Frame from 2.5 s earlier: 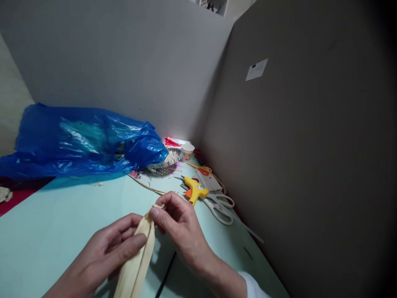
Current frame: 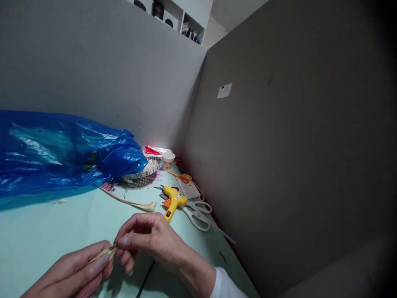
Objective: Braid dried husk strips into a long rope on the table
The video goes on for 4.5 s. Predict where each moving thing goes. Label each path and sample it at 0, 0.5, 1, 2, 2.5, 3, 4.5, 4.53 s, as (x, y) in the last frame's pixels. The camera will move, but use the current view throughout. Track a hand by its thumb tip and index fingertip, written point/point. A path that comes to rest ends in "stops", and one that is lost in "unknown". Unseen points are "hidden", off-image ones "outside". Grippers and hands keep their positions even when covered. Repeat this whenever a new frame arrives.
wide pale dried corn husk: (105, 255) (104, 257) (106, 254) (42, 263) (47, 263) (52, 262) (49, 271) (50, 270)
narrow dried husk strip: (129, 203) (129, 203) (129, 203) (129, 203) (170, 146) (198, 191) (207, 209) (207, 209)
pink binder clip: (107, 187) (107, 187) (107, 187) (107, 187) (107, 187) (107, 187) (100, 222) (101, 223)
right hand: (115, 243)/(119, 242) (105, 247)/(117, 258) (119, 224)/(116, 246) (117, 199)/(120, 195) (182, 163)/(179, 167) (213, 203)/(203, 201) (103, 216)/(113, 217) (103, 217)/(112, 218)

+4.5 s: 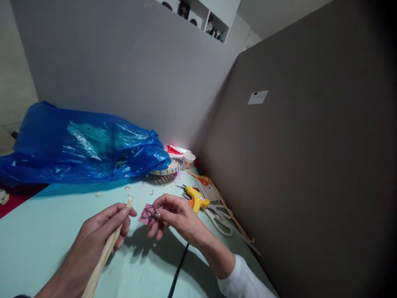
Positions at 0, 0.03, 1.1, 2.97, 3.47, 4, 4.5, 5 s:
wide pale dried corn husk: (108, 249) (109, 249) (123, 227) (119, 279) (121, 269) (123, 259) (124, 253) (128, 267)
pink binder clip: (149, 215) (149, 216) (160, 205) (146, 224) (143, 224) (146, 223) (146, 204) (150, 202)
left hand: (135, 207)/(130, 216) (136, 208)/(130, 217) (137, 221)/(134, 213) (152, 226)/(146, 230) unknown
right hand: (153, 211)/(154, 211) (152, 211)/(153, 212) (161, 214)/(160, 200) (151, 223)/(150, 222) (151, 221)/(153, 215) (162, 209)/(163, 212) (153, 189)/(151, 188) (155, 192)/(151, 193)

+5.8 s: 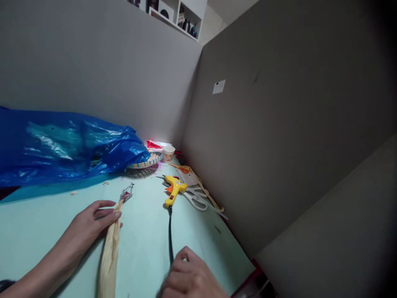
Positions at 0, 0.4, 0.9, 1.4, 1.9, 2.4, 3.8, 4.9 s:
wide pale dried corn husk: (111, 251) (111, 253) (123, 244) (122, 251) (123, 250) (122, 253) (126, 259) (124, 251)
left hand: (126, 211)/(117, 205) (128, 216)/(121, 217) (131, 215)/(126, 225) (128, 216)/(122, 227) (126, 232)/(121, 232) (127, 231)/(116, 241) (122, 235)/(112, 242) (108, 220)/(112, 228)
right hand: outside (159, 244)/(158, 252) (132, 220)/(134, 208) (126, 224)/(129, 211) (120, 231)/(128, 213) (123, 236)/(126, 219) (125, 237)/(124, 224) (125, 237)/(124, 228)

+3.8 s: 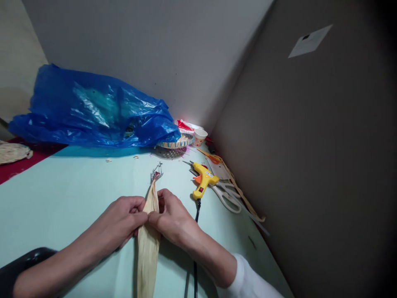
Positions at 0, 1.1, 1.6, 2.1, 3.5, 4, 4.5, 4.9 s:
wide pale dried corn husk: (148, 243) (147, 235) (151, 215) (151, 233) (146, 222) (148, 227) stops
left hand: (147, 217)/(137, 221) (135, 199)/(138, 208) unknown
right hand: (149, 219)/(149, 204) (150, 220)/(149, 209) (152, 220)/(150, 210) (149, 218)/(150, 209) (150, 210)/(152, 219) (153, 210)/(155, 212) (155, 211)/(156, 212) (157, 208)/(156, 212)

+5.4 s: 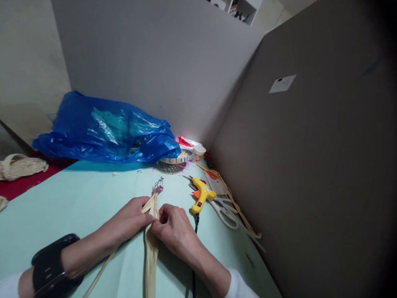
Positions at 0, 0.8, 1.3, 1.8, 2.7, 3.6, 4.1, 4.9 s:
wide pale dried corn husk: (151, 246) (149, 255) (154, 245) (155, 251) (151, 217) (145, 218) (160, 226) (183, 246)
left hand: (156, 219)/(157, 215) (155, 218)/(159, 213) (156, 219)/(157, 214) (152, 222)/(158, 216) (154, 220)/(149, 214) (148, 219)/(142, 214) (160, 202)/(152, 214) (136, 200)/(146, 202)
right hand: (157, 225)/(159, 226) (155, 225)/(154, 222) (160, 223)/(160, 225) (159, 221)/(160, 223) (183, 196)/(183, 189) (195, 194)/(200, 201) (159, 203)/(157, 202) (167, 204)/(159, 201)

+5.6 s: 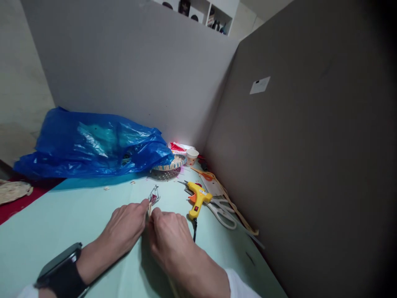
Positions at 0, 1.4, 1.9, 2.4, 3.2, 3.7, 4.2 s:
wide pale dried corn husk: (150, 212) (146, 209) (150, 212) (143, 220) (160, 236) (156, 218) (152, 219)
left hand: (142, 212)/(146, 215) (145, 207)/(143, 220) (146, 212)/(148, 222) (147, 239)/(153, 238) (155, 208)/(148, 217) (156, 212)/(146, 221) (156, 212)/(149, 221)
right hand: (154, 225)/(153, 223) (149, 206)/(147, 217) (152, 209)/(148, 216) (151, 210)/(148, 216) (158, 210)/(155, 215) (163, 215)/(161, 220) (138, 247)/(139, 236)

